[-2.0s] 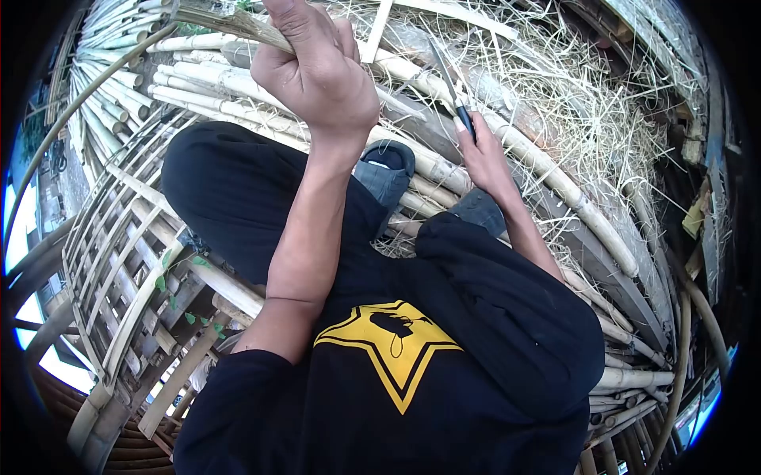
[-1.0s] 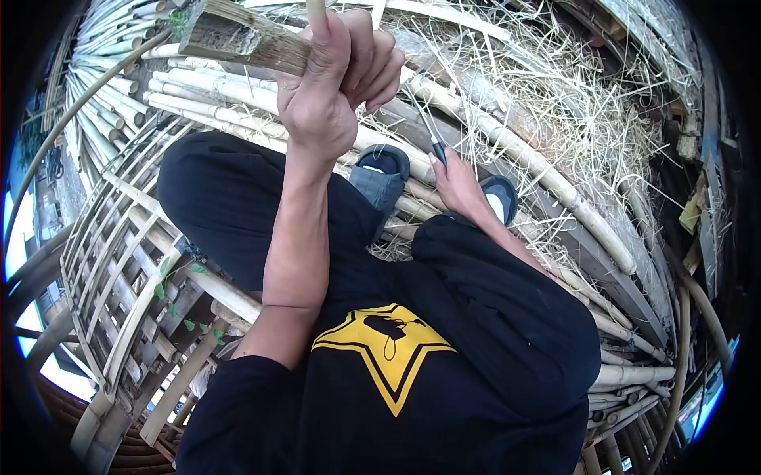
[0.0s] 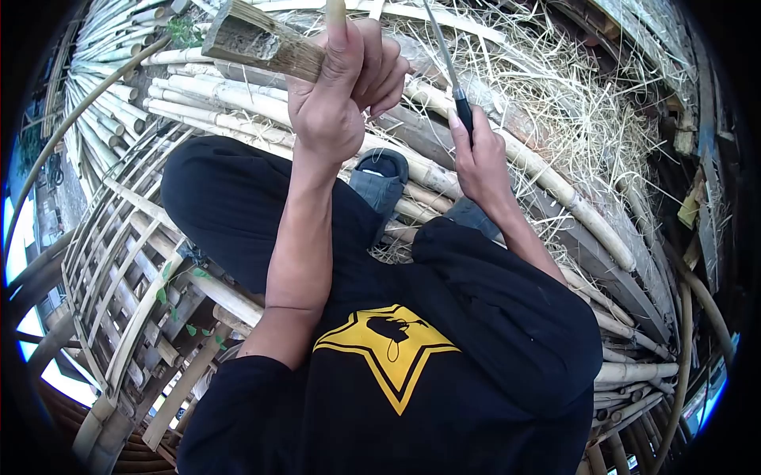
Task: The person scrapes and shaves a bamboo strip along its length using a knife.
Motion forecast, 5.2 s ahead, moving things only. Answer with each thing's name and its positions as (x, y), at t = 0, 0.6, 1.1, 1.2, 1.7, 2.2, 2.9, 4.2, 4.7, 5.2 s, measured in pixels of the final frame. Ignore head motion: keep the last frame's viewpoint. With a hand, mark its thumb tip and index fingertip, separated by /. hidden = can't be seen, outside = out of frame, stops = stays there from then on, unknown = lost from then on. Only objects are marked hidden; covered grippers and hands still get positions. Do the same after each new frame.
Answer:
black-handled knife: (457, 91) (431, 143) (434, 148) (434, 140) (436, 143) (438, 144) (443, 120) (436, 150) (432, 135) (430, 138)
left hand: (322, 25)/(358, 90) (327, 27)/(360, 91) (332, 26)/(364, 89) (332, 19)/(362, 86) (331, 21)/(356, 86) (336, 21)/(358, 83) (337, 21)/(361, 86) (261, 42)/(339, 67) (283, 44)/(346, 69) (262, 46)/(332, 70)
right hand: (455, 120)/(462, 122) (432, 166)/(444, 163) (439, 163)/(446, 164) (439, 155)/(448, 159) (441, 156)/(452, 170) (440, 159)/(453, 167) (446, 145)/(455, 153) (439, 164)/(446, 175) (438, 153)/(440, 175) (429, 155)/(439, 173)

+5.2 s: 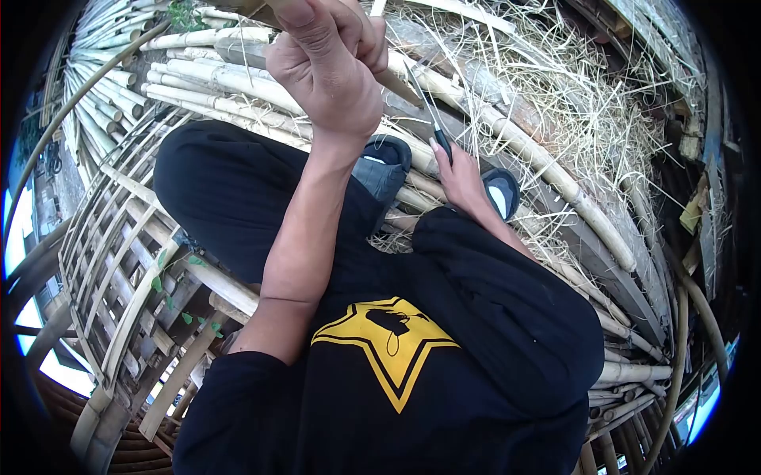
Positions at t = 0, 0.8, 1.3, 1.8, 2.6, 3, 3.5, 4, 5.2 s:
black-handled knife: (435, 126) (457, 111) (434, 127) (474, 98) (510, 72) (531, 73) (537, 83) (536, 99) (453, 18)
long flat bamboo strip: (357, 57) (367, 55) (353, 54) (319, 62) (368, 38) (409, 18) (428, 18) (511, 61) (444, 38)
left hand: (263, 18)/(340, 49) (304, 2)/(360, 46) outside/(349, 43) (215, 8)/(275, 67) (216, 1)/(219, 21) unknown
right hand: (434, 143)/(443, 162) (444, 138)/(445, 139) (433, 147)/(447, 156) (464, 127)/(461, 136) (508, 114)/(510, 126) (522, 111)/(521, 125) (528, 118)/(525, 132) (520, 131)/(513, 132) (491, 38)/(512, 47)

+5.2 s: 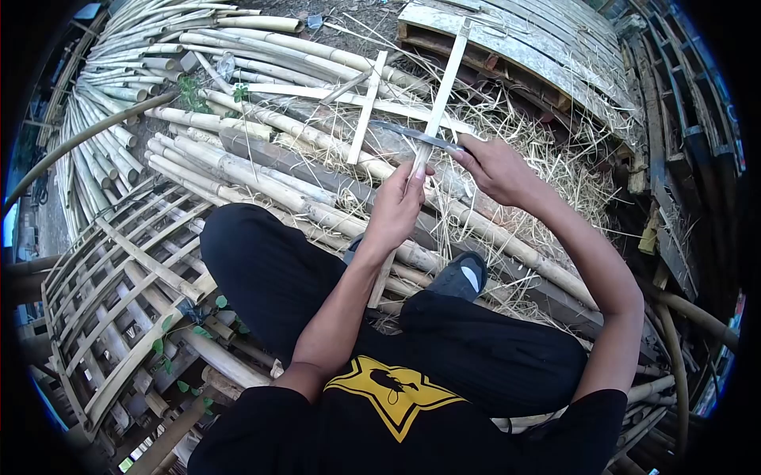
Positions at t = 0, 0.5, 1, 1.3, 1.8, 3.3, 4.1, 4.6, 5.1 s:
black-handled knife: (430, 140) (445, 173) (466, 154) (510, 127) (464, 171) (507, 134) (474, 162) (511, 141) (517, 132)
long flat bamboo strip: (423, 154) (439, 185) (437, 189) (444, 206) (440, 188) (445, 201) (441, 195) (447, 199) (451, 207)
left hand: (422, 172)/(430, 178) (437, 195)/(439, 201) (437, 197)/(436, 204) (445, 215)/(444, 224) (444, 198)/(445, 206) (444, 207)/(443, 209) (439, 204)/(436, 211) (443, 208)/(439, 215) (444, 219)/(438, 225)
right hand: (456, 153)/(470, 156) (463, 180)/(471, 179) (481, 160)/(490, 161) (523, 132)/(532, 135) (478, 180)/(490, 186) (510, 141)/(519, 167) (484, 169)/(493, 176) (512, 149)/(517, 173) (528, 142)/(540, 137)

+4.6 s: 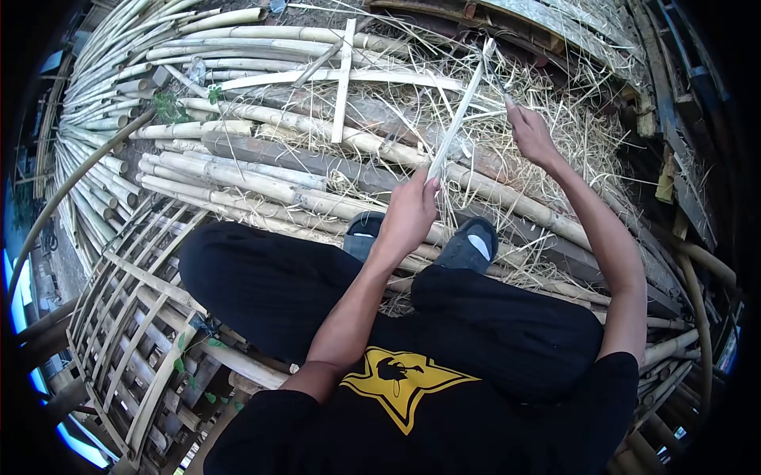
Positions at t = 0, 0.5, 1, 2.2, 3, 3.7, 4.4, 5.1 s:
black-handled knife: (502, 93) (509, 82) (526, 85) (432, 158) (529, 84) (547, 83) (511, 109) (498, 104)
long flat bamboo strip: (436, 169) (443, 177) (448, 161) (419, 151) (443, 183) (441, 189) (439, 184) (450, 159)
left hand: (433, 180)/(431, 187) (437, 191)/(431, 199) (441, 172)/(443, 184) (424, 169)/(415, 188) (439, 194)/(430, 203) (435, 200)/(426, 210) (433, 199)/(422, 210) (451, 186)/(441, 202)
right hand: (504, 102)/(515, 127) (522, 91)/(536, 84) (521, 92)/(514, 114) (455, 167)/(470, 170) (539, 95)/(548, 110) (553, 91)/(563, 97) (524, 118)/(532, 113) (496, 105)/(494, 126)

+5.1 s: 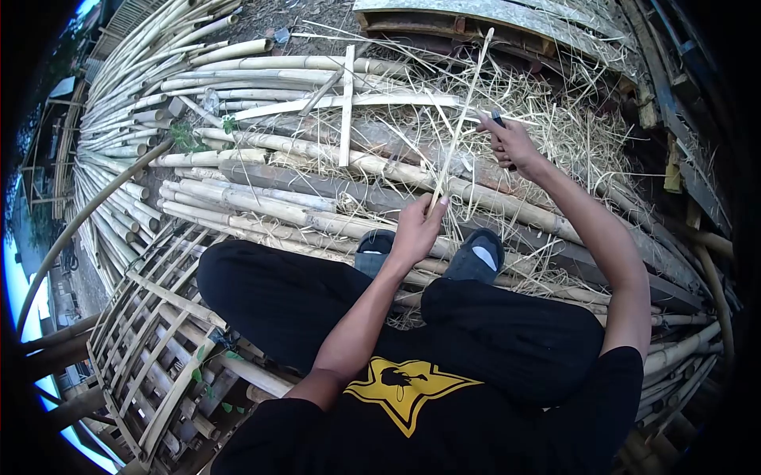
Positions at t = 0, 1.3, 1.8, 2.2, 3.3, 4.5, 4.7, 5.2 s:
black-handled knife: (485, 115) (452, 138) (461, 136) (440, 179) (435, 162) (500, 89) (471, 104) (425, 197)
long flat bamboo strip: (444, 173) (425, 162) (427, 170) (432, 164) (424, 159) (465, 166) (440, 156) (419, 160)
left hand: (446, 199)/(439, 215) (422, 186)/(428, 173) (427, 194)/(433, 200) (429, 191)/(437, 197) (418, 188)/(426, 198) (443, 202)/(446, 226) (425, 193)/(430, 218) (411, 188)/(418, 209)
right hand: (482, 116)/(484, 137) (466, 153)/(481, 159) (475, 146)/(485, 149) (461, 187)/(471, 189) (455, 175)/(469, 172) (478, 100)/(489, 120) (475, 123)/(481, 141) (446, 204)/(457, 202)

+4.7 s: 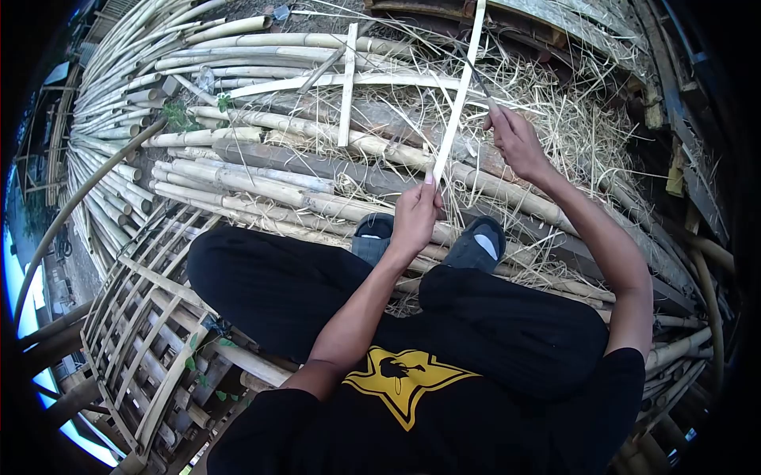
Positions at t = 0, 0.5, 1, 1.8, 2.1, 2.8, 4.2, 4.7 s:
black-handled knife: (484, 89) (431, 182) (559, 48) (498, 97) (460, 153) (547, 58) (454, 166) (464, 142)
long flat bamboo strip: (448, 140) (427, 143) (441, 141) (453, 155) (453, 145) (479, 150) (444, 167) (443, 162)
left hand: (431, 178)/(435, 204) (417, 172)/(423, 194) (427, 177)/(435, 203) (440, 189)/(444, 214) (439, 186)/(441, 215) (452, 194)/(450, 220) (446, 178)/(449, 182) (446, 169)/(448, 175)
right hand: (488, 108)/(491, 127) (452, 191)/(463, 189) (553, 65)/(554, 89) (511, 109)/(521, 122) (481, 162)/(491, 164) (550, 71)/(551, 93) (469, 168)/(480, 178) (485, 136)/(489, 138)

